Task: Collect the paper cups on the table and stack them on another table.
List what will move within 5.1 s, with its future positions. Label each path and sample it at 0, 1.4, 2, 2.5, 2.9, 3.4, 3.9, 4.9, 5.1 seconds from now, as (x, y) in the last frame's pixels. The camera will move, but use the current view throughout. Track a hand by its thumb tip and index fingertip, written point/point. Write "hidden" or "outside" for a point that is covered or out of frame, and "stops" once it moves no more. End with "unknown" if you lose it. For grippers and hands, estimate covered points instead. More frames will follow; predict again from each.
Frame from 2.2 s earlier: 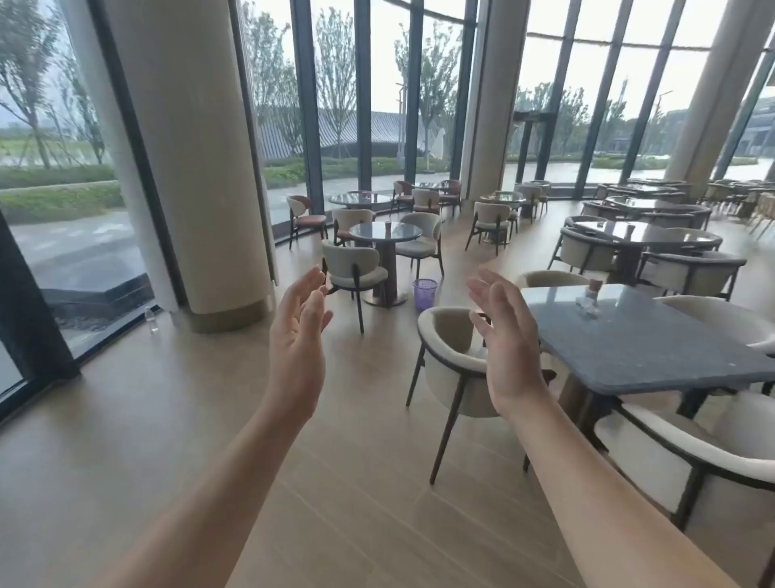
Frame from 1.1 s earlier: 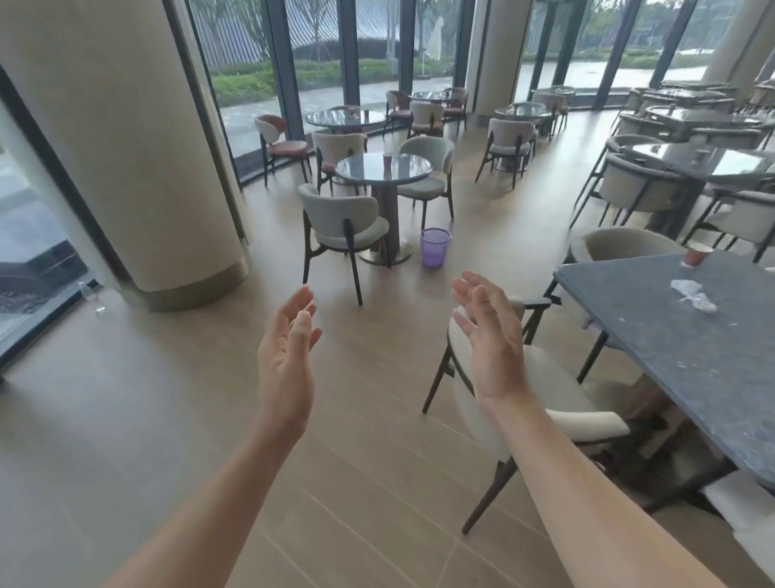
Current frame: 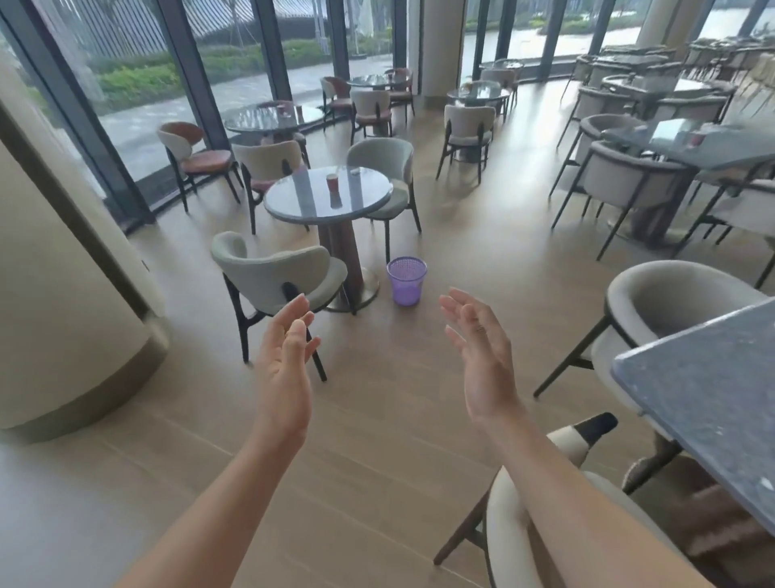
red paper cup: outside outside outside outside outside outside outside (604, 147) (554, 139)
left hand: (295, 322)/(305, 297) (537, 167)/(545, 169) (652, 172)/(663, 173) (719, 174)/(731, 180) (743, 188)/(756, 194) (752, 210)/(763, 215) (742, 208)/(752, 212) (574, 149)/(571, 148) (526, 146)/(524, 142)
right hand: (464, 307)/(446, 293) (607, 178)/(604, 181) (725, 186)/(727, 194) outside outside outside outside (591, 153)/(611, 139) (544, 145)/(560, 131)

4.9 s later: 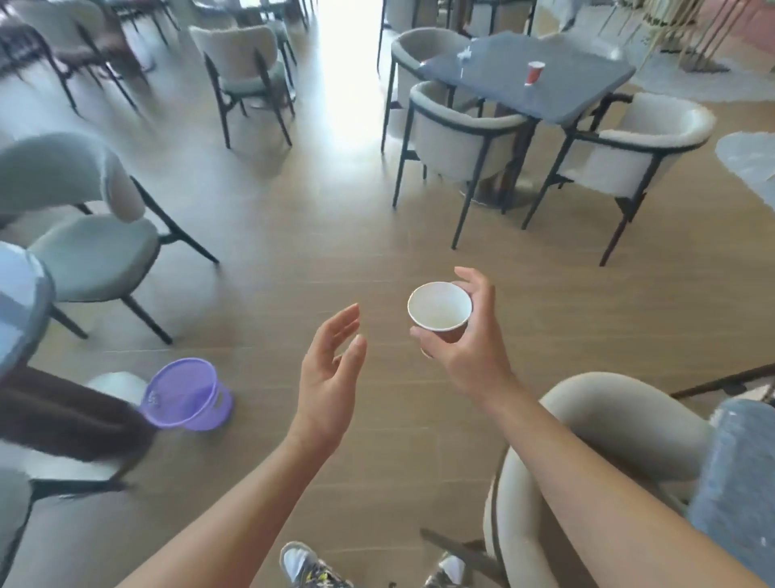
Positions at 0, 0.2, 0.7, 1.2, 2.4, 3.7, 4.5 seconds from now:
red paper cup: (440, 314) (301, 303) (7, 315) outside outside outside (175, 124)
red paper cup: hidden outside outside outside outside outside (118, 127)
left hand: (361, 336)/(357, 308) (221, 341)/(219, 309) outside outside outside outside (130, 131)/(120, 122)
right hand: (411, 334)/(453, 273) (276, 325)/(316, 257) outside/(38, 284) outside outside outside (159, 135)/(185, 119)

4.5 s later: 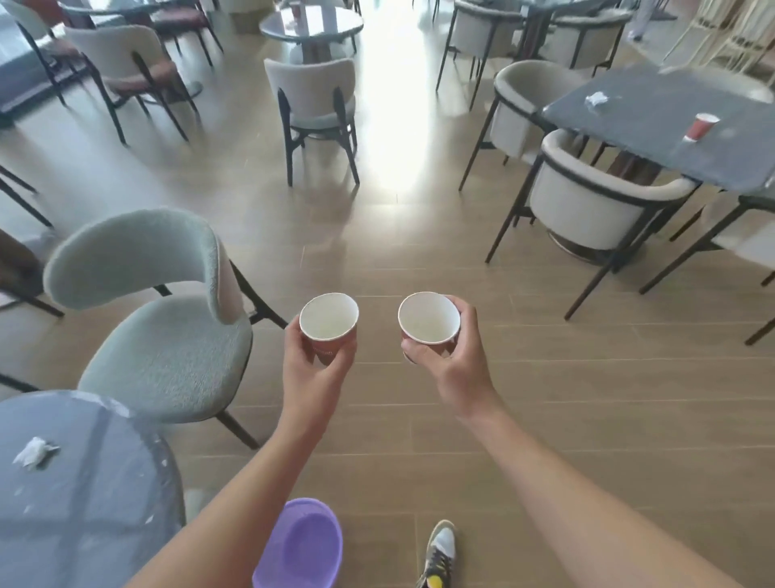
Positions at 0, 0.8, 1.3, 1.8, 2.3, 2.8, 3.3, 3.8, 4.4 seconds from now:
red paper cup: (429, 323) (465, 159) (448, 86) (458, 34) (441, 12) outside outside outside outside
red paper cup: (329, 324) (398, 158) (398, 84) (419, 34) (409, 4) outside outside outside outside
left hand: (354, 336)/(323, 309) (412, 174)/(392, 156) (408, 97)/(392, 84) (427, 47)/(415, 34) (416, 12)/(406, 7) outside outside outside outside
right hand: (404, 343)/(433, 304) (449, 165)/(467, 152) (436, 88)/(449, 82) (450, 35)/(459, 32) (433, 15)/(441, 7) outside outside outside outside

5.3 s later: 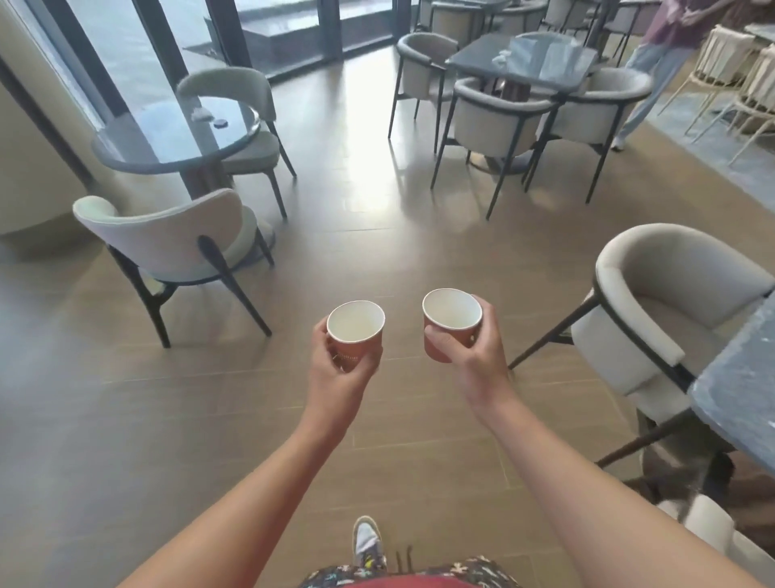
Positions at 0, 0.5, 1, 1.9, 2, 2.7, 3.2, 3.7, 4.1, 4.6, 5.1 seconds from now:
red paper cup: (452, 320) (414, 166) (406, 83) (379, 23) (381, 19) outside outside outside outside outside outside
red paper cup: (356, 330) (356, 169) (361, 86) (350, 26) (353, 20) outside outside outside outside outside outside
left hand: (384, 344)/(351, 316) (371, 179)/(353, 160) (374, 94)/(359, 79) (359, 29)/(349, 24) (361, 23)/(352, 19) outside outside outside outside outside outside
right hand: (429, 330)/(452, 302) (400, 172)/(416, 157) (397, 88)/(406, 78) (371, 23)/(381, 20) (375, 21)/(382, 16) outside outside outside outside outside outside

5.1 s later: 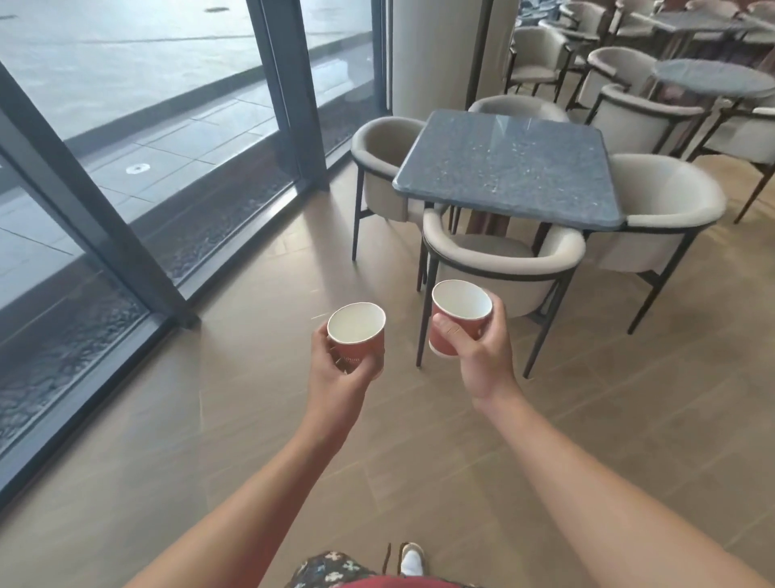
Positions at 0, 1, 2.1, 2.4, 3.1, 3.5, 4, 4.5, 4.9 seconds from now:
red paper cup: (460, 313) (430, 130) (488, 133) (489, 136) (483, 122) (471, 130) (465, 148) stops
red paper cup: (356, 332) (376, 139) (458, 149) (464, 159) stops
left hand: (381, 348)/(355, 321) (384, 138)/(375, 127) (461, 145)/(456, 141) (464, 158)/(465, 148) (448, 161)/(446, 148) (442, 158)/(437, 146) (443, 155)/(439, 143) (442, 154)/(440, 141) (445, 128)/(446, 126)
right hand: (436, 319)/(465, 293) (417, 128)/(437, 128) (478, 134)/(495, 131) (478, 132)/(496, 137) (473, 119)/(495, 120) (460, 133)/(480, 128) (456, 151)/(476, 145) (453, 147)/(472, 149) (472, 127)/(484, 136)

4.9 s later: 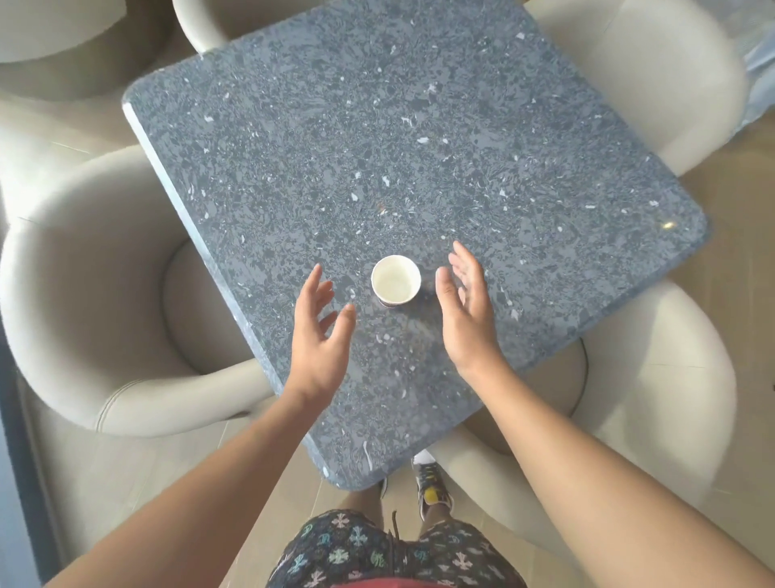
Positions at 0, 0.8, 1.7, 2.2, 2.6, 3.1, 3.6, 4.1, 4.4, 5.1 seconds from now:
left hand: (351, 304)/(321, 266) (604, 413)/(608, 361) outside unknown
right hand: (439, 269)/(451, 245) outside/(746, 425) unknown

